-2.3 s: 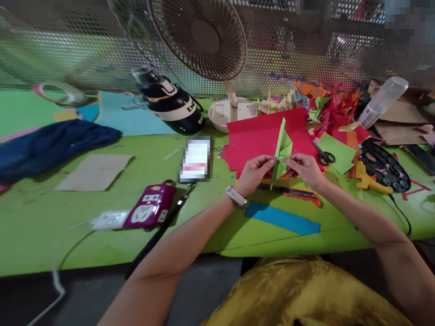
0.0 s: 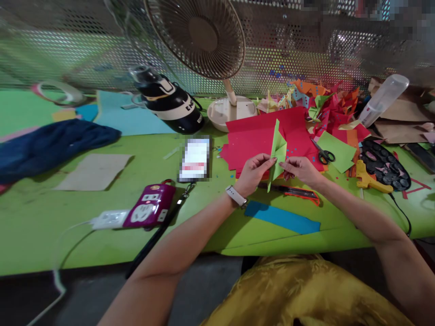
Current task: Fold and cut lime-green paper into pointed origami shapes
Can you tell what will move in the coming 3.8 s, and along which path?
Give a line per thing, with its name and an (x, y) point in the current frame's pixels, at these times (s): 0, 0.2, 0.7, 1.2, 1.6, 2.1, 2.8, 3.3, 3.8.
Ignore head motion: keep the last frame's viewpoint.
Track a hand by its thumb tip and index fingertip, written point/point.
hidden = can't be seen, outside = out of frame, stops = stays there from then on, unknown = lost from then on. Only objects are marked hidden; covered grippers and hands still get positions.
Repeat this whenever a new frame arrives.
folded lime-green paper shape: (278, 154) (277, 154) (278, 154) (279, 154) (276, 152) (274, 150) (280, 158) (277, 158) (276, 166)
right hand: (276, 163)/(284, 173) (276, 166)/(284, 173) (279, 163)/(285, 164) (281, 161)/(284, 166) (278, 166)/(281, 168) (284, 165)/(283, 165) (279, 169)/(286, 171) (285, 162)/(287, 164) (286, 166)/(280, 169)

